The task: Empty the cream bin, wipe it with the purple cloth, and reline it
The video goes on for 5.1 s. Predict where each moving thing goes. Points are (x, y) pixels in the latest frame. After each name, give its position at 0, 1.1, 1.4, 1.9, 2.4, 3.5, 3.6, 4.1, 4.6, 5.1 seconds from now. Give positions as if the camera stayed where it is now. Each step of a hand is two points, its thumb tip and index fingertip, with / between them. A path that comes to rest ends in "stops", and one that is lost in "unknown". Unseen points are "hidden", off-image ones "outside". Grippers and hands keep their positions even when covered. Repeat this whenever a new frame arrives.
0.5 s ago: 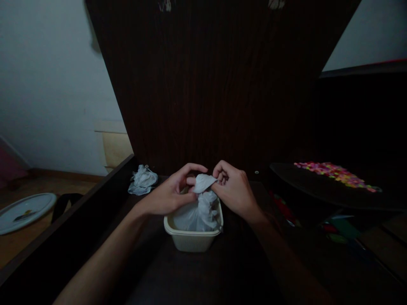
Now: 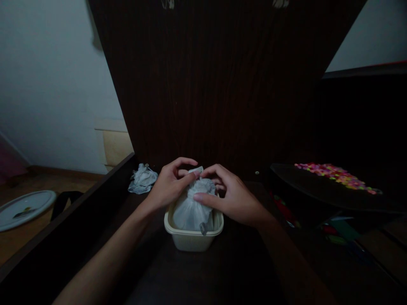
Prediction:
left hand: (201, 173)/(197, 166) (204, 179)/(202, 186) (207, 185)/(198, 191) (208, 199)/(207, 182) (206, 193)/(207, 184) (207, 192)/(204, 197) (206, 191)/(206, 195) (208, 196)/(207, 200) (204, 197)/(206, 183) (203, 197)/(206, 175)
right hand: (195, 195)/(200, 180) (203, 185)/(202, 183) (208, 179)/(210, 182) (210, 176)/(212, 178) (202, 189)/(199, 186) (216, 173)/(209, 171) (216, 179)/(202, 179) (209, 182)/(207, 177) (215, 174)/(215, 177) (220, 169)/(220, 173)

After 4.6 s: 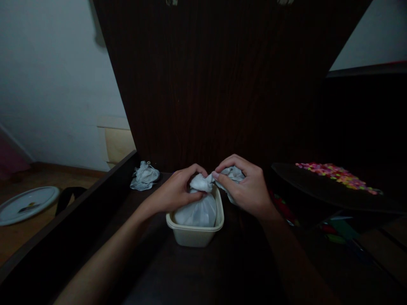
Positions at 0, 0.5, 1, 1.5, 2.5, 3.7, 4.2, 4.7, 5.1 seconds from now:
left hand: (205, 194)/(207, 181) (204, 195)/(208, 173) (201, 198)/(207, 189) (207, 196)/(206, 192) (205, 203)/(210, 193) (212, 183)/(209, 195) (212, 197)/(212, 189) (210, 194)/(209, 172) (207, 194)/(205, 163)
right hand: (217, 172)/(217, 175) (221, 167)/(222, 171) (226, 161)/(229, 168) (214, 171)/(208, 165) (223, 168)/(220, 170) (217, 168)/(215, 169) (218, 166)/(217, 167) (223, 183)/(203, 172) (203, 187)/(197, 179)

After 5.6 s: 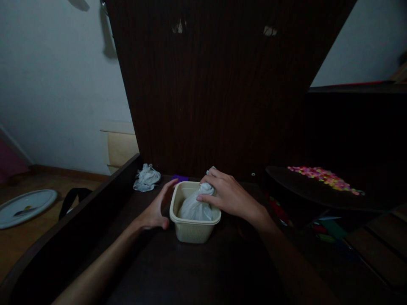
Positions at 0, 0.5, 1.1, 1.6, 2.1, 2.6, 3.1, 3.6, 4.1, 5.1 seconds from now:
filled white plastic bag: (198, 206) (197, 205) (225, 163) (230, 177) (228, 181) (227, 182) (230, 179) stops
cream plastic bin: (195, 218) (196, 217) (196, 212) (196, 212) (197, 213) (196, 213) (198, 226) (199, 231) stops
left hand: (165, 227)/(180, 179) (194, 243)/(192, 193) (194, 244)/(191, 196) (193, 245)/(192, 198) (193, 247)/(192, 197) (192, 249)/(190, 197) (188, 260)/(194, 204) (189, 263)/(197, 206) stops
right hand: (198, 198)/(201, 189) (204, 191)/(199, 191) (246, 130)/(247, 129) (239, 156)/(239, 158) (224, 185)/(226, 178) (223, 180)/(231, 173) (205, 183)/(203, 180) (182, 187)/(182, 180) (180, 180)/(182, 177) (191, 165)/(190, 167)

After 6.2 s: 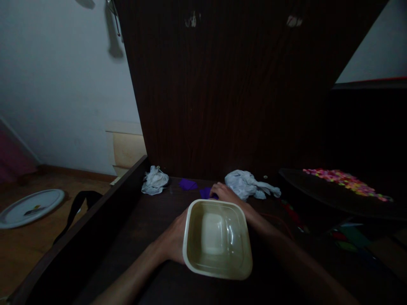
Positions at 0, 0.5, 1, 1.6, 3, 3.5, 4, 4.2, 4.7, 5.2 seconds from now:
cream plastic bin: (217, 239) (210, 229) (200, 214) (209, 213) (209, 216) (213, 219) (214, 221) (213, 220) (212, 220) (208, 219)
purple cloth: (207, 193) (207, 191) (224, 187) (257, 198) (218, 228) (221, 225) hidden hidden hidden (206, 236)
left hand: (207, 270)/(209, 210) (202, 259)/(202, 205) (195, 240)/(192, 198) (201, 225)/(197, 195) (202, 229)/(198, 195) (204, 230)/(201, 196) (207, 237)/(204, 202) (206, 236)/(203, 201) (203, 228)/(201, 202) (201, 230)/(196, 197)
right hand: (210, 201)/(211, 199) (207, 192)/(208, 193) (223, 176)/(222, 180) (261, 187)/(257, 186) (213, 239)/(211, 226) (208, 250)/(212, 233) (196, 286)/(200, 221) (196, 284)/(198, 217) (184, 275)/(183, 226) (182, 275)/(187, 233)

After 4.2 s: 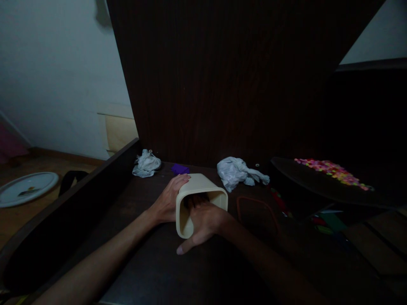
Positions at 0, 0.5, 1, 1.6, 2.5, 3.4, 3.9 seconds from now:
purple cloth: hidden hidden (188, 212) (197, 218) hidden (190, 220) (201, 218)
left hand: (193, 215)/(190, 182) (190, 208)/(188, 183) (188, 210)/(184, 179) (189, 213)/(187, 180) (191, 218)/(190, 183) (188, 217)/(188, 184) (188, 222)/(189, 182)
right hand: (179, 256)/(187, 199) (168, 247)/(172, 206) (165, 247)/(173, 212) (180, 257)/(188, 219) (180, 266)/(188, 212) (168, 285)/(174, 225) (180, 275)/(193, 219)

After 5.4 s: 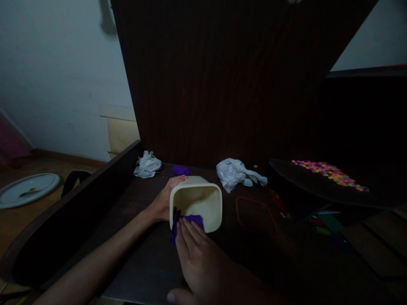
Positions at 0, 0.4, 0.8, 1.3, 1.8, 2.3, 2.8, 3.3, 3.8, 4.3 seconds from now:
cream plastic bin: (195, 204) (197, 206) (199, 205) (197, 206) (197, 206) (201, 194) (201, 196) (199, 203) stops
purple cloth: (188, 225) (200, 220) (198, 208) (195, 207) (195, 225) (200, 209) (183, 206) (190, 220) (190, 217) (207, 220)
left hand: (188, 216)/(188, 182) (189, 219)/(189, 181) (191, 222)/(190, 183) (189, 215)/(189, 183) (188, 223)/(189, 183) (186, 209)/(184, 173) (191, 212)/(186, 178) (188, 222)/(191, 181) (190, 218)/(189, 178) (190, 223)/(191, 182)
right hand: (169, 301)/(171, 227) (189, 275)/(193, 222) (176, 263)/(190, 208) (165, 260)/(172, 210) (185, 273)/(183, 228) (199, 221)/(193, 212) (180, 218)/(182, 215) (182, 248)/(187, 217) (168, 240)/(175, 216) (196, 249)/(197, 223)

